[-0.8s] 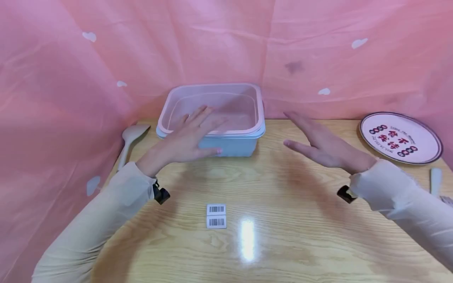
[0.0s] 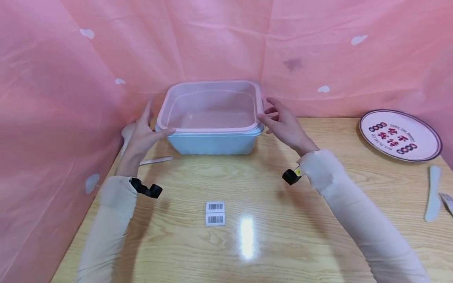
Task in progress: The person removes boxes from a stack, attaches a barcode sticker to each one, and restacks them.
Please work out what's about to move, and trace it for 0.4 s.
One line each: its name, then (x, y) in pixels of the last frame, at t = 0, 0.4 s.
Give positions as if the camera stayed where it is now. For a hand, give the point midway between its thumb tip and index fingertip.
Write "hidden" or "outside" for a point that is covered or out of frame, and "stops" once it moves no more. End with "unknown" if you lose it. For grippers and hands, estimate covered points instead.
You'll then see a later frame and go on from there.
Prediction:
left hand: (171, 111) (177, 120)

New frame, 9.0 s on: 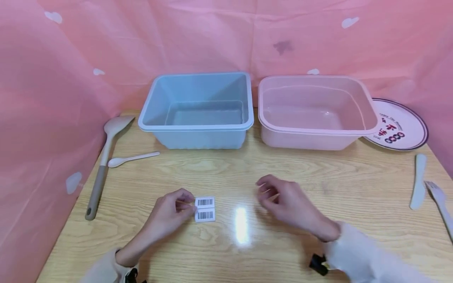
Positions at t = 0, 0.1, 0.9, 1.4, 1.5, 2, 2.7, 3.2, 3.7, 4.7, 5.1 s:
white barcode sticker: (205, 202) (205, 202) (209, 203) (213, 197) (215, 196) (219, 192) (228, 193) (225, 196) (226, 197) (226, 194) (230, 191)
white barcode sticker: (205, 215) (205, 215) (210, 217) (215, 211) (217, 210) (220, 208) (226, 207) (229, 211) (231, 210) stops
pale blue sticker backing sheet: (205, 209) (205, 209) (210, 210) (215, 205) (216, 203) (219, 200) (225, 200) (227, 205) (229, 206) (228, 202) (229, 200)

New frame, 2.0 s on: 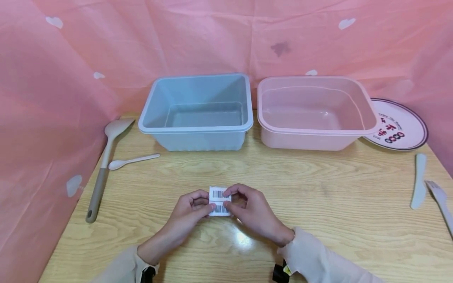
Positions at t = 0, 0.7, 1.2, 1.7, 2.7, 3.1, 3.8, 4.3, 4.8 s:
white barcode sticker: (219, 193) (228, 194) (225, 198) (226, 199) (226, 195) (230, 192) (232, 187) (239, 180) (243, 175)
white barcode sticker: (220, 209) (226, 208) (229, 212) (231, 211) (230, 209) (230, 208) (232, 208) (234, 207) (234, 215)
pale blue sticker backing sheet: (219, 201) (225, 201) (227, 206) (229, 207) (228, 203) (228, 201) (231, 199) (233, 198) (233, 207)
left hand: (223, 204) (229, 201) (232, 203) (234, 204) (233, 201) (233, 201) (233, 202) (234, 202) (235, 208)
right hand: (231, 201) (230, 196) (231, 200) (232, 201) (234, 195) (237, 191) (244, 183) (253, 174) (257, 168)

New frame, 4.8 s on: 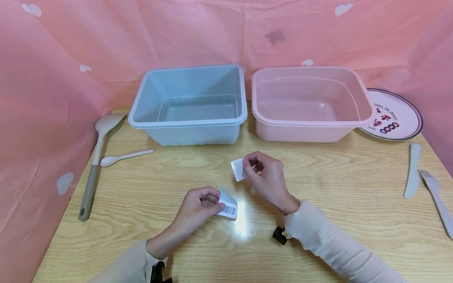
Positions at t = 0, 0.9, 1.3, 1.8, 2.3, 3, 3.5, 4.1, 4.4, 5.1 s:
white barcode sticker: (239, 169) (234, 173) (231, 175) (228, 173) (224, 175) (228, 172) (225, 173) (212, 163) (205, 157) (191, 145)
white barcode sticker: (229, 211) (224, 196) stops
pale blue sticker backing sheet: (228, 203) (223, 189) stops
left hand: (231, 203) (219, 191) (233, 184) (233, 178) (229, 175) (226, 176) (224, 177) (210, 166) (203, 159) (190, 146)
right hand: (252, 163) (248, 166) (244, 168) (238, 172) (236, 177) (251, 166) (243, 173) (229, 165) (221, 159) (208, 146)

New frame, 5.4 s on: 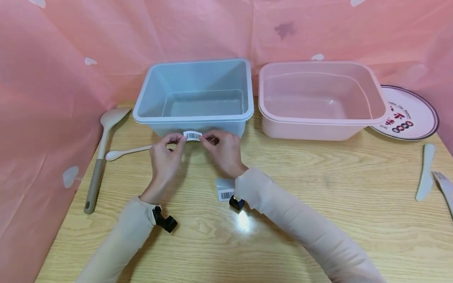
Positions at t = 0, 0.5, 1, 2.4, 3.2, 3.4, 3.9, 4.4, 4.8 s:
left hand: (192, 137) (192, 133) (192, 131) (198, 131) (201, 138) (205, 146) (220, 181) (232, 186) (234, 183)
right hand: (208, 137) (208, 132) (208, 131) (201, 137) (216, 141) (231, 148) (248, 180) (242, 188) (246, 184)

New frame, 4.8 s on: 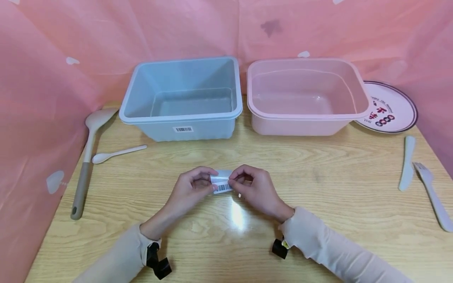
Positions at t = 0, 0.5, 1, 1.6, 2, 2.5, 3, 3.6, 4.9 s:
white barcode sticker: (222, 187) (227, 180) (229, 178) (230, 174) (236, 173) (237, 172) (235, 171) (237, 178) (246, 183)
pale blue sticker backing sheet: (222, 180) (227, 174) (228, 171) (229, 169) (236, 166) (237, 163) (235, 165) (235, 169) (221, 184)
left hand: (225, 182) (226, 175) (228, 174) (235, 167) (241, 166) (242, 164) (239, 164) (234, 164) (222, 180)
right hand: (237, 182) (244, 175) (244, 166) (235, 169) (242, 168) (244, 168) (246, 171) (252, 177) (260, 183)

